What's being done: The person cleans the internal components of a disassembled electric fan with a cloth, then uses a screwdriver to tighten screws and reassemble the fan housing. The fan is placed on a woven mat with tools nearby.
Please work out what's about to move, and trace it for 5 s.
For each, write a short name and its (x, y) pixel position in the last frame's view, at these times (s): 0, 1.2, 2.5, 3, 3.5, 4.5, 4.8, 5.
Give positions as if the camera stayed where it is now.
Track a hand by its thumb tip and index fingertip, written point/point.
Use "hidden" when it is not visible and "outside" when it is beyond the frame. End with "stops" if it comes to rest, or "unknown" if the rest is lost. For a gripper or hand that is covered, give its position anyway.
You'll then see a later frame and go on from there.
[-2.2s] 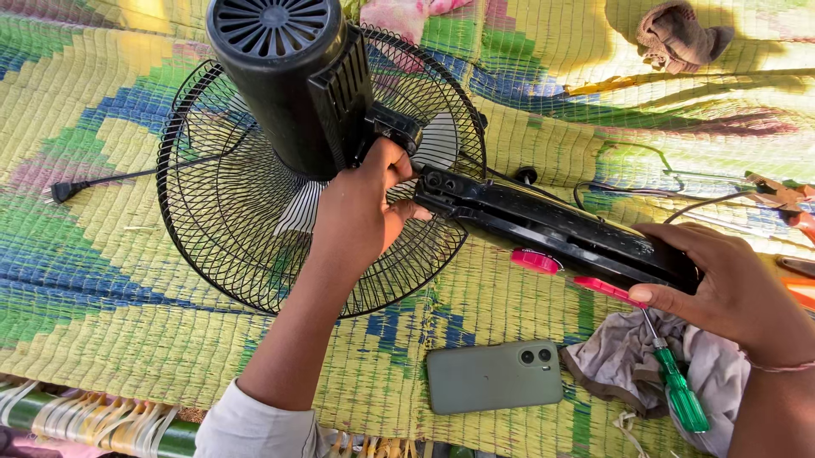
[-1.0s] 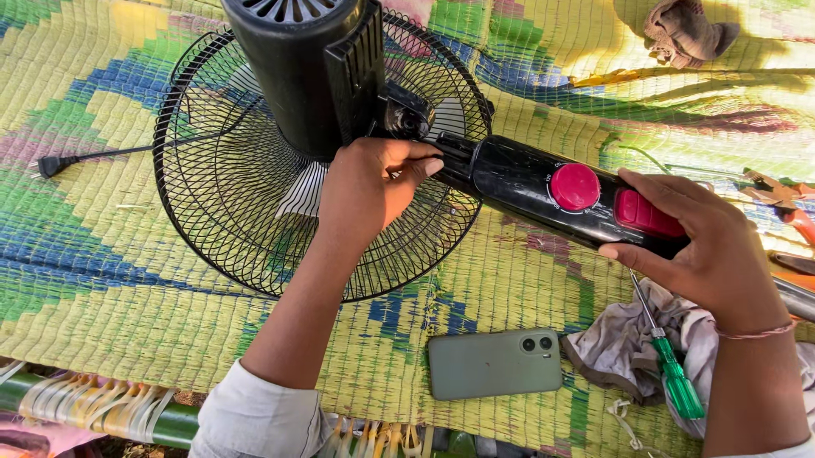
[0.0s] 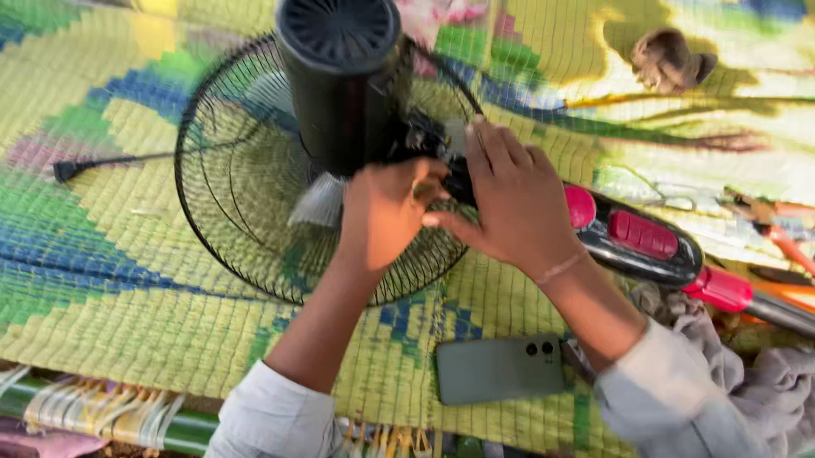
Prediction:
black fan stand with pink controls: (586, 225) (574, 224) (590, 202) (604, 198) (619, 206) (588, 210) stops
right hand: (421, 212)/(467, 119) (490, 229)/(497, 147) (543, 230)/(495, 165) (553, 220)/(503, 162) (543, 229)/(497, 168) (518, 233)/(497, 166) (537, 237)/(525, 176) (544, 243)/(549, 182)

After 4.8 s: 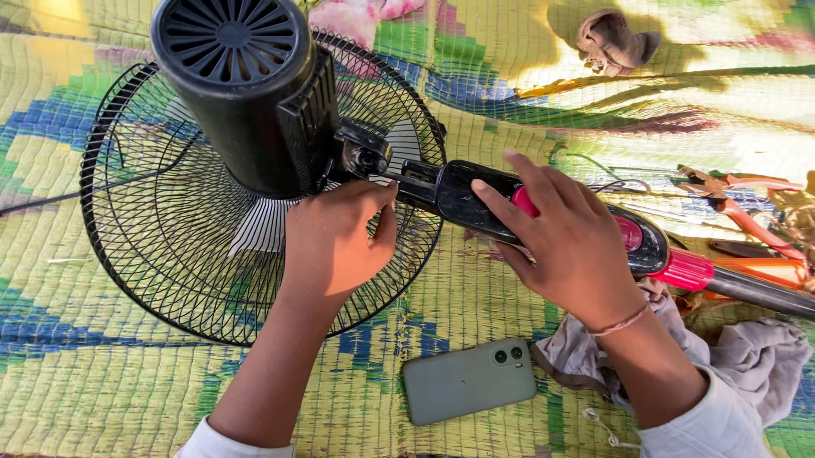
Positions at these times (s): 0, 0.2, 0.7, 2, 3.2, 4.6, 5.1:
black fan stand with pink controls: (541, 216) (539, 215) (539, 219) (566, 231) (558, 237) (561, 268) (559, 303)
left hand: (384, 205)/(393, 188) (386, 204)/(392, 188) (394, 191)/(401, 180) (481, 236)/(523, 177) (483, 196)/(523, 178) (547, 211)/(497, 226) (535, 247)/(502, 254)
right hand: (495, 249)/(476, 190) (504, 254)/(502, 193) (573, 254)/(585, 198) (647, 287)/(668, 228) (627, 281)/(620, 227) (609, 289)/(613, 260) (605, 368)/(622, 285)

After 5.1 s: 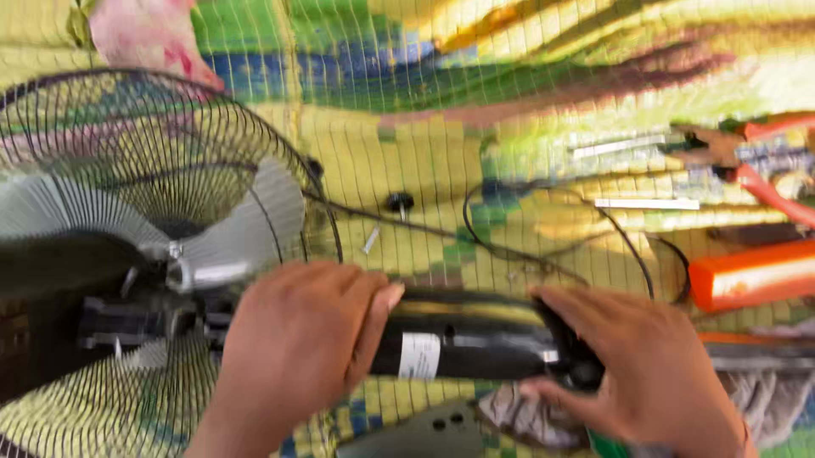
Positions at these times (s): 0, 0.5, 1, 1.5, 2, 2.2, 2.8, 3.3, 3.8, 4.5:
black fan stand with pink controls: (452, 336) (442, 252) (451, 252) stops
green-handled screwdriver: (585, 357) (585, 357) (585, 357) (585, 357) (597, 333) (678, 349) (627, 366) (527, 400) (500, 334) (466, 347)
left hand: (394, 291)/(371, 299) (373, 183)/(378, 181) (448, 205)/(404, 235) (441, 199)/(403, 234) (436, 191)/(393, 227) (437, 192)/(396, 225) stops
right hand: (525, 391)/(540, 289) (504, 298)/(515, 216) (508, 301)/(518, 222) (540, 309)/(531, 213) (625, 379)/(635, 342) (710, 382)/(709, 338) (686, 430)/(731, 367) (550, 380)/(591, 358) (521, 343)/(546, 309) (483, 330)/(461, 346)

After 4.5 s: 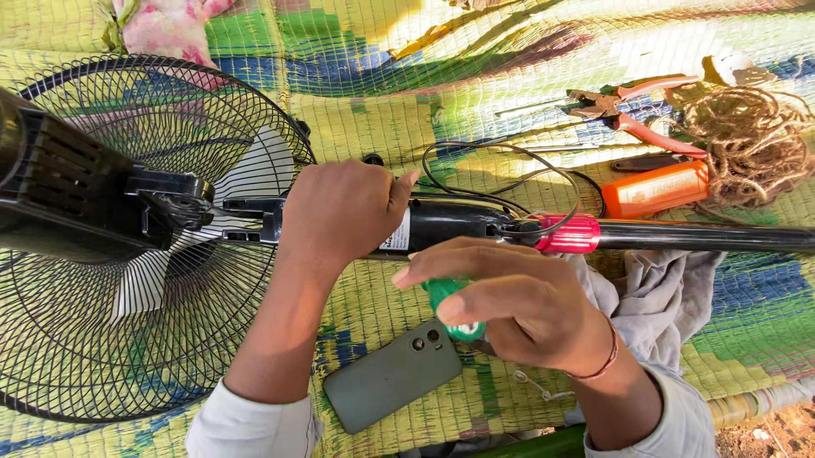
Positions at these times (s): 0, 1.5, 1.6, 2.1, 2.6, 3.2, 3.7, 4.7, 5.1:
black fan stand with pink controls: (424, 226) (424, 230) (423, 231) (424, 232) (419, 233) (424, 239) stops
green-handled screwdriver: (448, 299) (483, 277) (482, 298) (453, 371) (467, 343) (480, 344) (459, 333) (487, 310) (466, 291)
left hand: (415, 176)/(371, 210) (402, 182)/(377, 196) (402, 190)/(391, 190) (401, 177)/(376, 195) (404, 180)/(380, 193) (439, 218)/(426, 214) (453, 211)/(416, 217) (450, 194)/(423, 205) (449, 194)/(424, 198)
right hand: (463, 295)/(443, 301) (396, 286)/(404, 223) (398, 322)/(424, 213) (512, 318)/(468, 344) (417, 335)/(460, 266) (472, 296)/(481, 270) (450, 314)/(458, 298) (427, 312)/(446, 281) (424, 285)/(432, 270)

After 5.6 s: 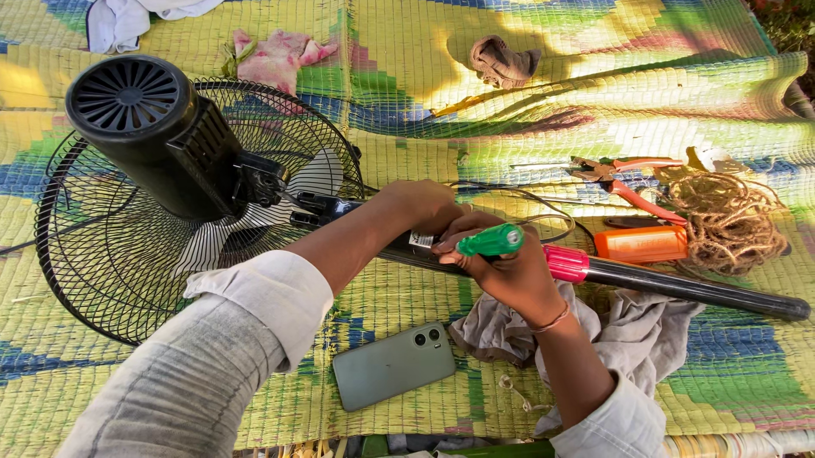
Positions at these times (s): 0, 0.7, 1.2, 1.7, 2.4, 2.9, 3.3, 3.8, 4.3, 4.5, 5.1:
black fan stand with pink controls: (439, 246) (438, 246) (437, 246) (439, 246) (442, 244) (446, 236) (445, 229) (448, 223) (447, 226) (453, 225) (456, 226)
green-handled screwdriver: (484, 243) (470, 245) (477, 232) (480, 243) (545, 213) (648, 192) (674, 172) (646, 166) (621, 157) (615, 153) (606, 159)
left hand: (461, 219)/(443, 223) (457, 225)/(443, 230) (471, 217)/(436, 231) (449, 227)/(434, 230) (471, 200)/(432, 212) (444, 205)/(422, 202) (438, 207)/(421, 197) (424, 207)/(425, 193) (427, 184)/(418, 194) (429, 186)/(426, 192) (427, 195)/(430, 192)
right hand: (453, 250)/(450, 245) (445, 257)/(440, 253) (429, 250)/(450, 245) (425, 257)/(449, 225) (534, 221)/(638, 168) (646, 192)/(746, 169) (656, 181)/(755, 161) (625, 168)/(708, 141) (588, 167)/(656, 133) (584, 163)/(641, 126) (577, 168)/(633, 133)

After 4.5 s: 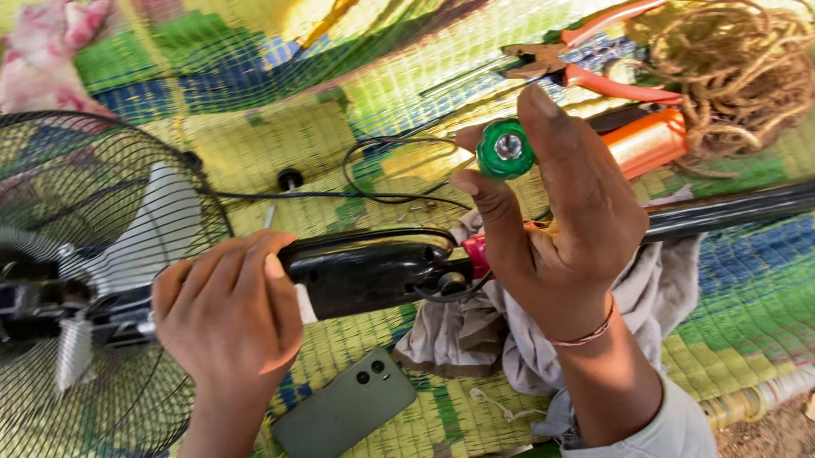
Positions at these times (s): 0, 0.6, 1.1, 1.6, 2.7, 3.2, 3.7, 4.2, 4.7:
black fan stand with pink controls: (331, 280) (336, 280) (343, 275) (340, 277) (335, 305) (333, 288) (324, 305) (316, 317) (323, 303)
green-handled screwdriver: (502, 151) (497, 154) (490, 152) (492, 160) (475, 155) (440, 178) (441, 187) stops
left hand: (267, 251)/(279, 244) (273, 260)/(284, 244) (273, 255)/(285, 247) (276, 254)/(290, 248) (303, 311)/(293, 286) (306, 305)/(297, 283) (300, 308)/(293, 282) (286, 297)/(272, 282) (287, 268)/(279, 265)
right hand: (465, 167)/(529, 101) (462, 168)/(524, 106) (460, 170)/(525, 107) (455, 175)/(524, 105) (455, 170)/(479, 149) (429, 197)/(422, 178) (420, 209)/(420, 187) (439, 220)/(419, 187) (444, 207)/(417, 185)

